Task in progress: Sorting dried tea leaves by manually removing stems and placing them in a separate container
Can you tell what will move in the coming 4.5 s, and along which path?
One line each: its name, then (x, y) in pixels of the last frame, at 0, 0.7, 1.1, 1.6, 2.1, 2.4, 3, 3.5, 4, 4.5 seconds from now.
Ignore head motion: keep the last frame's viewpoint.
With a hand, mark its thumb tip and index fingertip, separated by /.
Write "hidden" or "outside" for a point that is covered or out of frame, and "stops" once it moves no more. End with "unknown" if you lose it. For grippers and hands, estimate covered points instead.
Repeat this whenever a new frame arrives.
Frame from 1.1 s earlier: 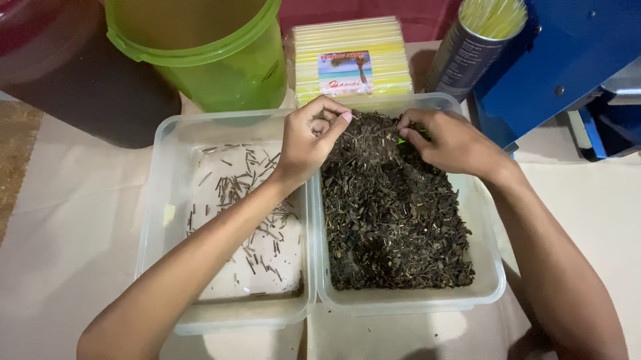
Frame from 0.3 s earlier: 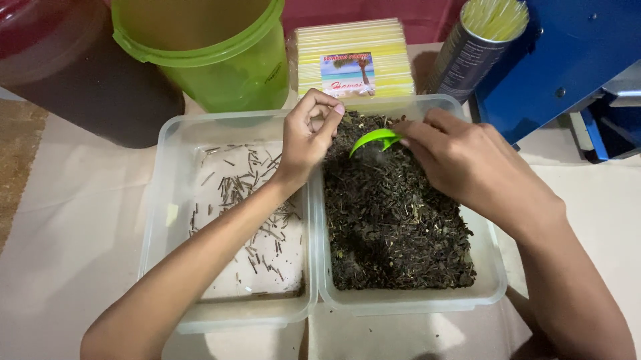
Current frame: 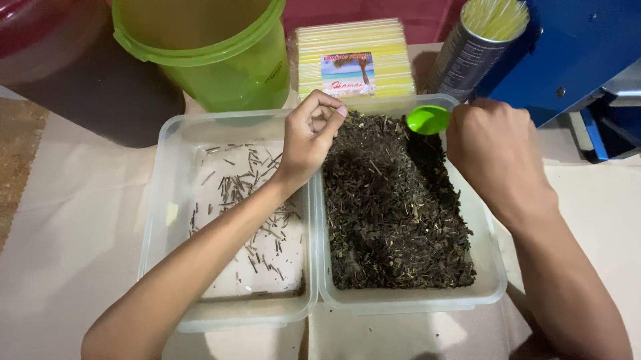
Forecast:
green plastic spoon: (439, 120) (412, 136) (401, 137) (396, 126) (378, 133) stops
left hand: (345, 110)/(344, 115) (347, 113)/(349, 111) (350, 113)/(348, 116) (349, 113)/(348, 113) (345, 109)/(343, 112) (343, 109)/(345, 107) (347, 112)/(349, 110) (352, 117)/(354, 112) (364, 125)/(367, 117) (368, 140)/(371, 125)
right hand: (462, 121)/(473, 142) (411, 142)/(414, 148) (415, 142)/(410, 138) (396, 137)/(393, 102) (376, 193)/(315, 186) (364, 180)/(353, 169) (382, 220)/(376, 214) (369, 171)/(362, 159) (380, 134)/(380, 125) (379, 138)/(375, 128)

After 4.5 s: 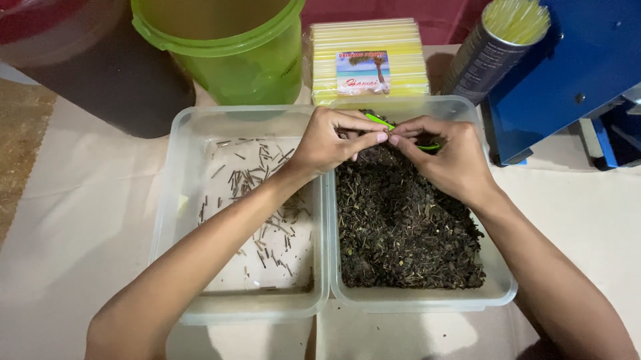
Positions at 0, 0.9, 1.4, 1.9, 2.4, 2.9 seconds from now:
right hand: (394, 139)/(391, 128) (391, 143)/(385, 135) stops

